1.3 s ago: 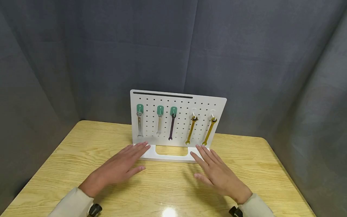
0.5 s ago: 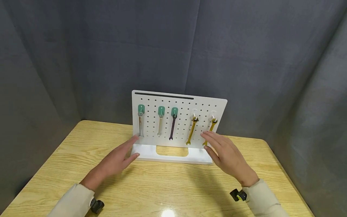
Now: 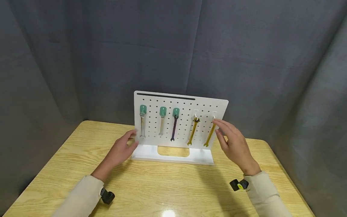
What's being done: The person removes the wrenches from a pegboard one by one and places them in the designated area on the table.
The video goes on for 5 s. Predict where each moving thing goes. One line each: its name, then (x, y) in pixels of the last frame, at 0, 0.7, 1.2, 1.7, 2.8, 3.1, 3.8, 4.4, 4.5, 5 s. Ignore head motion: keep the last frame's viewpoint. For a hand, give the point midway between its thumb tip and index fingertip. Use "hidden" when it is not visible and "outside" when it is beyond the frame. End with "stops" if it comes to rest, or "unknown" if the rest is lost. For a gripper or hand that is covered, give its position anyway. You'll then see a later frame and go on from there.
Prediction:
large silver wrench: (143, 126) (143, 126) (144, 126) (145, 128) (142, 130) (142, 131) (141, 131) (141, 132) stops
left hand: (140, 134) (144, 133) (145, 133) (146, 137) (144, 142) (145, 143) (144, 143) (143, 146) stops
right hand: (213, 126) (221, 112) (222, 102) stops

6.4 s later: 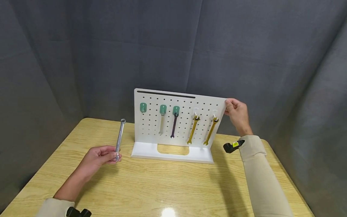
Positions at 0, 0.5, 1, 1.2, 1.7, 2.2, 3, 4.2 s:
large silver wrench: (120, 139) (118, 149) (122, 154) (124, 154) (125, 154) (128, 157) stops
left hand: (122, 150) (119, 157) (122, 159) (123, 158) (126, 156) (127, 156) (143, 147) (164, 126)

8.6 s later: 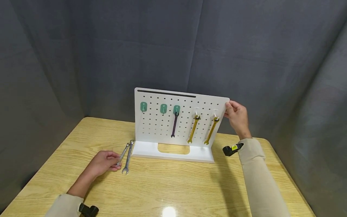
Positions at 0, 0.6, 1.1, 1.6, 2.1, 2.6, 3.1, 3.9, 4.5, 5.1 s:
purple wrench: (175, 125) (175, 125) (175, 125) (175, 125) (175, 125) (175, 125) (175, 125) (178, 128) stops
left hand: (124, 156) (125, 156) (126, 155) (126, 152) (136, 146) (159, 139) (172, 131) (182, 138) (184, 142) (184, 142)

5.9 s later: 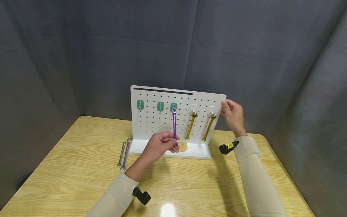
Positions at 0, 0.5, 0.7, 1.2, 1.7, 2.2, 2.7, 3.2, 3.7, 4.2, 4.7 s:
purple wrench: (175, 128) (173, 128) (170, 130) (154, 135) (139, 139) (131, 141) (118, 140) (112, 142) (114, 149) (116, 152) (116, 153)
left hand: (179, 139) (177, 140) (173, 142) (158, 147) (144, 151) (134, 151) (123, 148) (118, 151) (117, 157) stops

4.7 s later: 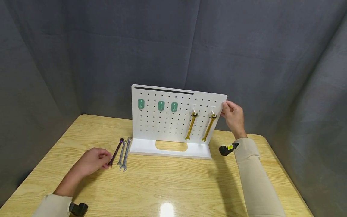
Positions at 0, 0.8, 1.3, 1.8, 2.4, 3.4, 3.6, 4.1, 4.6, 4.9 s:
gold wrench: (191, 126) (191, 126) (191, 126) (191, 126) (191, 126) (192, 127) (192, 128) (192, 130) (192, 133) (193, 133)
left hand: (117, 155) (128, 148) (149, 145) (166, 140) (180, 132) (190, 133) (191, 135) (191, 139) (192, 143) (193, 144)

